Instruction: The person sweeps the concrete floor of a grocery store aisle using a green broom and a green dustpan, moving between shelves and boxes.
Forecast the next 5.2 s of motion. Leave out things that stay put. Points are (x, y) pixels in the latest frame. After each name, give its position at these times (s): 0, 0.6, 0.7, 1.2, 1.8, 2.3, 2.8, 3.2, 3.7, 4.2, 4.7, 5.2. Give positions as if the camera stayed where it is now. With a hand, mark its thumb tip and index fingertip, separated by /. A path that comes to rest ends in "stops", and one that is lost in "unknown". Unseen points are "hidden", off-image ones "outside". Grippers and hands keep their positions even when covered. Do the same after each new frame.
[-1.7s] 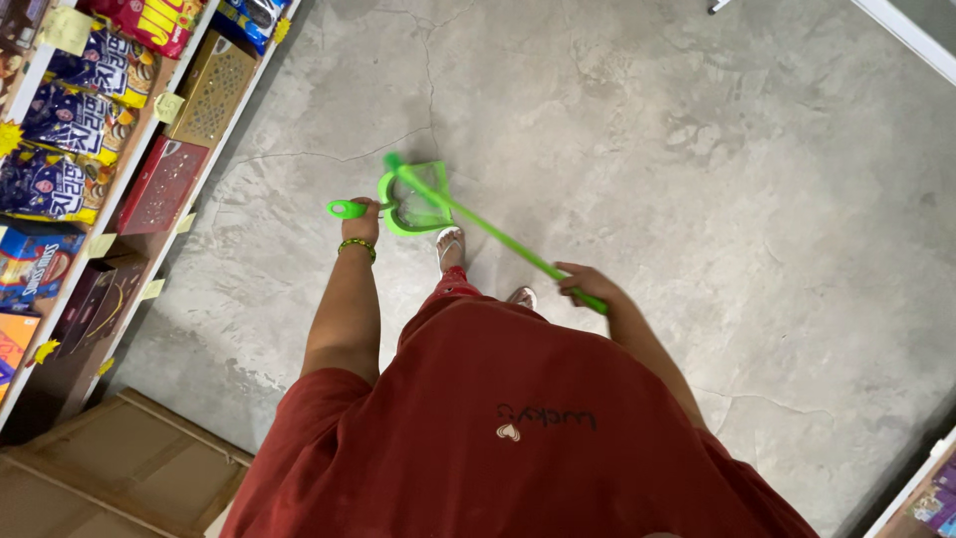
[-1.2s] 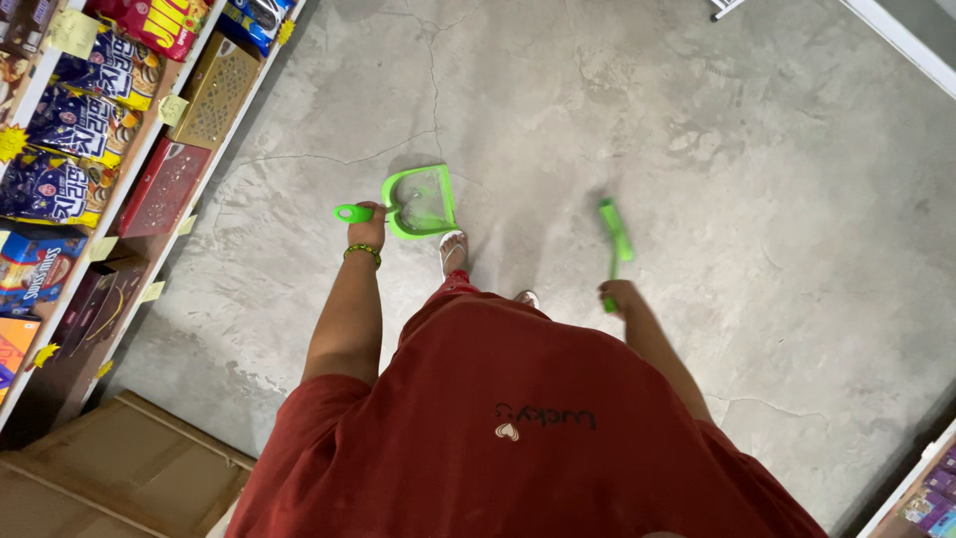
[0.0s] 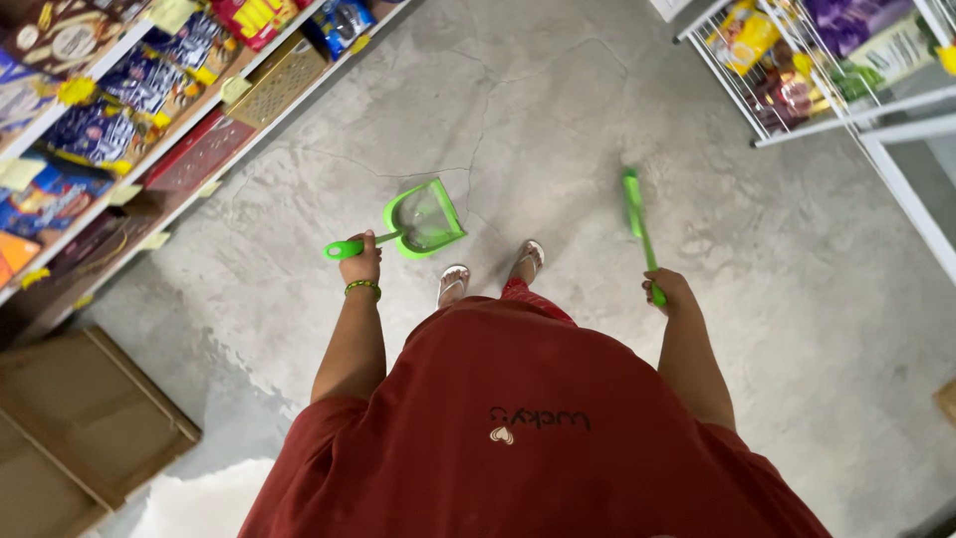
green long-handled dustpan: (423, 220) (414, 220) (414, 223) (417, 213) (422, 211) (439, 205) (429, 182) (405, 174) (375, 160) (373, 166) (371, 176) (375, 190)
green broom: (644, 235) (494, 243) (493, 238) (648, 206) (501, 241) (714, 180) (533, 182) (484, 139) outside outside (425, 120) (442, 64)
left hand: (372, 232)/(371, 237) (381, 237)/(375, 241) (381, 235)/(375, 239) (381, 230)/(375, 235) (384, 222)/(378, 226) (367, 232)/(368, 240) (389, 212)/(386, 220) (359, 194)/(360, 202) (354, 218)/(359, 222) (378, 210)/(380, 221) (376, 206)/(378, 219) (380, 216)/(382, 230)
right hand: (637, 269)/(638, 270) (538, 288)/(533, 272) (557, 277)/(550, 261) (637, 243)/(631, 245) (563, 269)/(552, 261) (701, 214)/(696, 216) (555, 227)/(551, 220) (542, 165)/(531, 158) (555, 35)/(560, 36) (478, 27)/(480, 27) (476, 61)/(461, 70) (477, 70)/(482, 67)

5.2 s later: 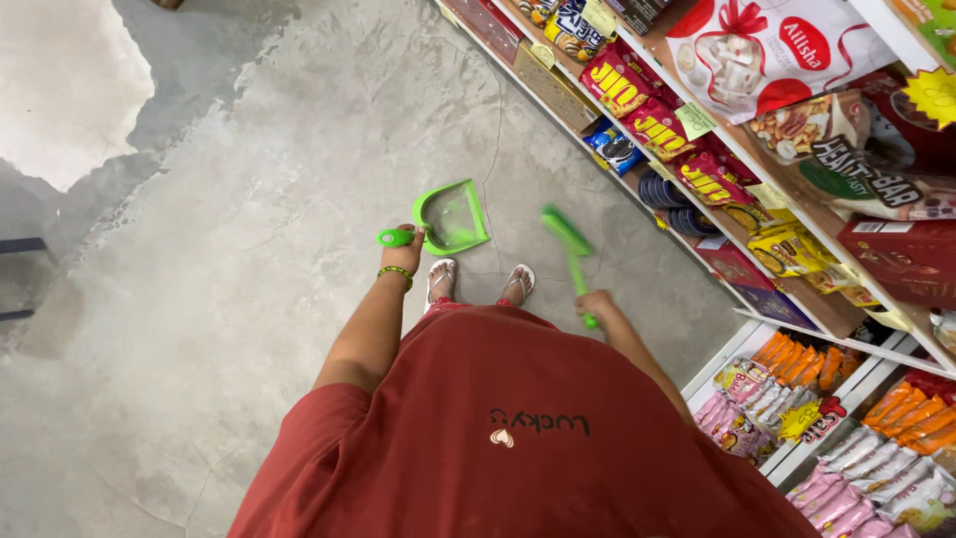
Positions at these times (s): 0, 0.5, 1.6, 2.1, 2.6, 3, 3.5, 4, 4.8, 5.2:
green long-handled dustpan: (448, 218) (439, 219) (401, 234) (401, 236) (401, 235) (401, 236) (396, 235) (426, 220) (524, 283) (546, 313)
green broom: (574, 265) (561, 249) (541, 237) (493, 266) (561, 243) (544, 264) (458, 263) (548, 296) (599, 459) (593, 479)
left hand: (422, 229)/(411, 228) (381, 233)/(375, 232) (362, 240)/(358, 241) (364, 236)/(359, 238) (361, 236)/(356, 238) (360, 233)/(356, 235) (362, 228)/(358, 230) (396, 227)/(390, 224) (505, 274)/(500, 265) (532, 303)/(526, 293)
right hand: (571, 298)/(575, 301) (601, 294)/(595, 286) (575, 277)/(571, 274) (516, 301)/(515, 297) (592, 285)/(593, 286) (548, 291)/(550, 288) (522, 301)/(518, 284) (535, 339)/(536, 335) (576, 490)/(574, 496) (571, 485)/(569, 484)

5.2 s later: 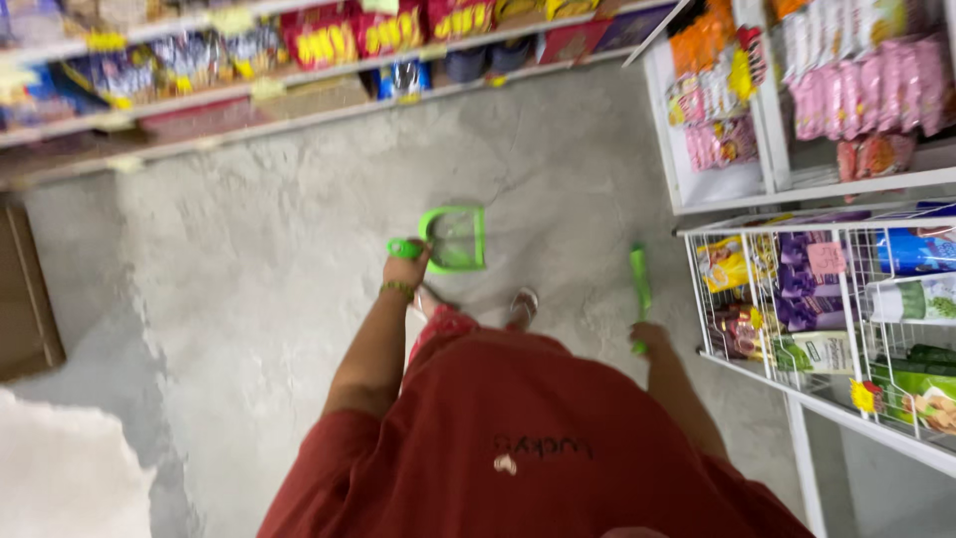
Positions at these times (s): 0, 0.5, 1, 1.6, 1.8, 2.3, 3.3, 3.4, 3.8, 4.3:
green long-handled dustpan: (451, 239) (465, 246) (476, 246) (482, 250) (482, 248) (477, 250) stops
green broom: (641, 296) (533, 282) (680, 298) (557, 276) (637, 271) (574, 293) (587, 286) (553, 287) (604, 258) (581, 292)
left hand: (431, 246)/(424, 244) (438, 241)/(430, 238) (444, 244)/(439, 242) (450, 239)/(444, 237) (452, 239)/(446, 238) (459, 246)/(453, 243) (467, 254)/(459, 251) stops
right hand: (631, 318)/(631, 319) (589, 329)/(581, 313) (653, 319)/(652, 322) (619, 322)/(607, 307) (660, 317)/(660, 312) (581, 323)/(582, 326) (593, 321)/(590, 319) (581, 329)/(573, 320) (646, 303)/(639, 294) (591, 326)/(587, 324)

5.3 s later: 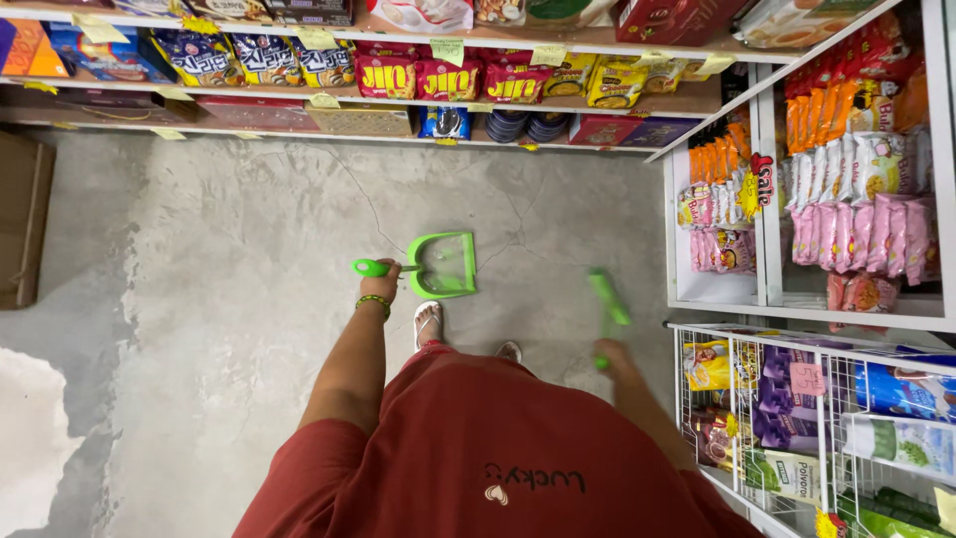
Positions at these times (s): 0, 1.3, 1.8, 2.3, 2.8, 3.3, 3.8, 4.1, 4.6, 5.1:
green long-handled dustpan: (441, 265) (442, 258) (490, 235) (502, 229) (499, 230) (503, 227) (497, 230) (469, 232) (381, 270) (344, 290)
green broom: (606, 317) (483, 286) (613, 296) (637, 309) (555, 261) (626, 290) (548, 253) (621, 228) (506, 250) (515, 225)
left hand: (400, 262)/(395, 262) (423, 231)/(418, 234) (457, 215)/(449, 216) (480, 214)/(470, 213) (483, 202)/(473, 206) (486, 206)/(475, 210) (469, 207)/(458, 209) (408, 234)/(404, 237) (330, 291)/(328, 291) (299, 307)/(296, 308)
right hand: (592, 340)/(590, 342) (514, 334)/(514, 323) (611, 330)/(608, 327) (614, 319)/(614, 321) (601, 302)/(593, 296) (600, 311)/(598, 313) (596, 298)/(586, 288) (625, 260)/(626, 262) (518, 282)/(520, 283) (541, 249)/(542, 250)

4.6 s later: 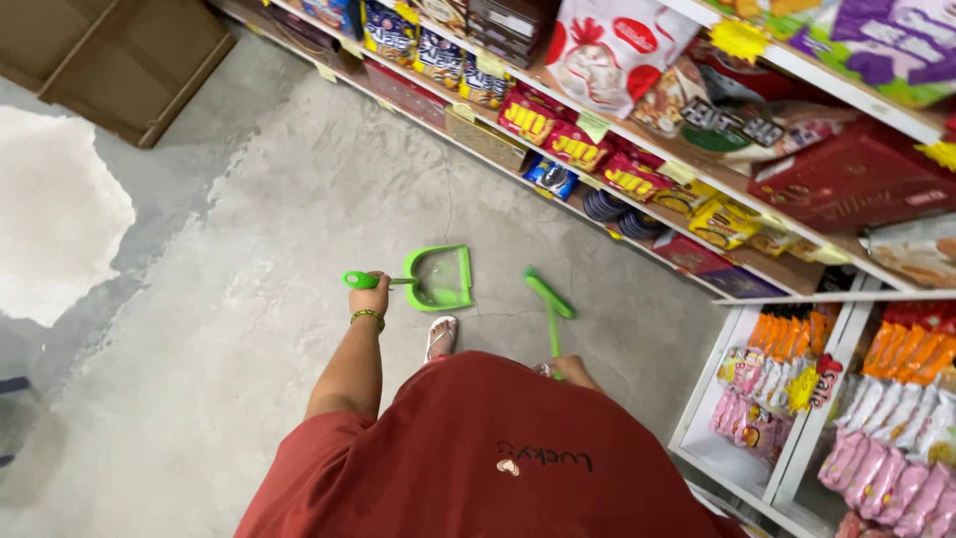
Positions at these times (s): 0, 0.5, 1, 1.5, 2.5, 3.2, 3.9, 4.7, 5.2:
green long-handled dustpan: (438, 278) (398, 278) (386, 274) (386, 270) (388, 271) (385, 274) (384, 272) (400, 265) (467, 265)
green broom: (551, 318) (571, 301) (454, 303) (524, 287) (535, 300) (431, 299) (544, 330) (555, 328) (581, 382)
left hand: (387, 273)/(385, 272) (354, 272)/(351, 271) (360, 263)/(360, 265) (361, 253)/(361, 255) (362, 250)/(363, 254) (361, 250)/(361, 254) (361, 252)/(361, 255) (389, 251)/(386, 253) (442, 256)/(438, 251)
right hand: (547, 352)/(548, 354) (583, 335)/(583, 336) (488, 344)/(489, 339) (538, 324)/(538, 322) (546, 340)/(545, 338) (488, 347)/(487, 334) (540, 355)/(543, 360) (561, 372)/(561, 374) (557, 397)/(556, 400)

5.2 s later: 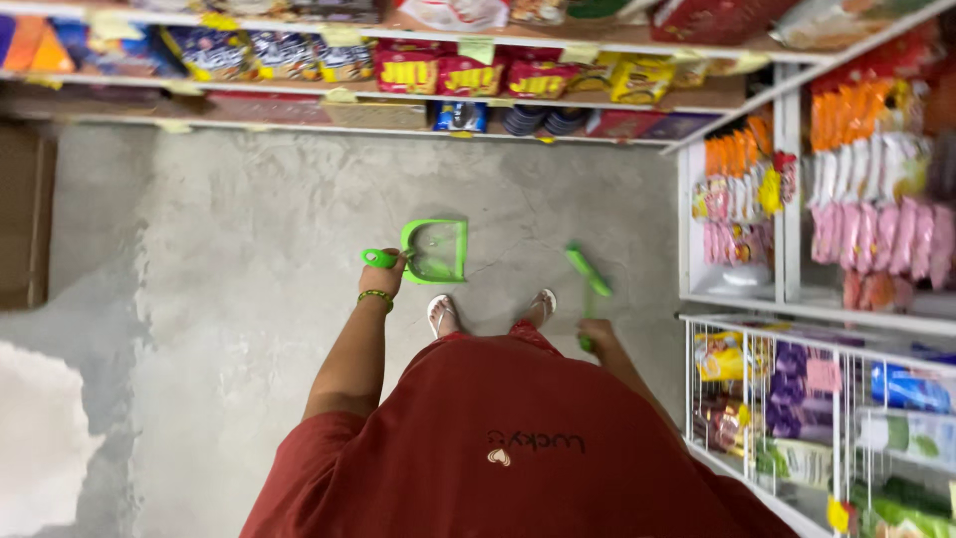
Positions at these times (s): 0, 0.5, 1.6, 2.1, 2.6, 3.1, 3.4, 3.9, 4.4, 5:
green long-handled dustpan: (433, 251) (460, 249) (534, 238) (536, 236) (538, 236) (531, 238) (517, 241) (491, 244) (489, 243) (481, 243)
green broom: (589, 294) (514, 285) (588, 292) (672, 278) (621, 296) (601, 256) (682, 273) (531, 283) (634, 274) (516, 282)
left hand: (405, 256)/(398, 253) (438, 238)/(430, 240) (508, 236)/(495, 235) (502, 218)/(489, 220) (509, 219)/(494, 219) (500, 221)/(488, 221) (463, 227)/(453, 229) (459, 228)/(447, 229) (451, 231)/(441, 233) (450, 227)/(439, 228)
right hand: (575, 319)/(575, 321) (581, 336)/(570, 320) (595, 333)/(592, 328) (688, 320)/(679, 316) (610, 328)/(607, 326) (644, 302)/(633, 297) (671, 299)/(667, 298) (559, 324)/(554, 321) (633, 309)/(629, 311) (565, 327)/(557, 318)

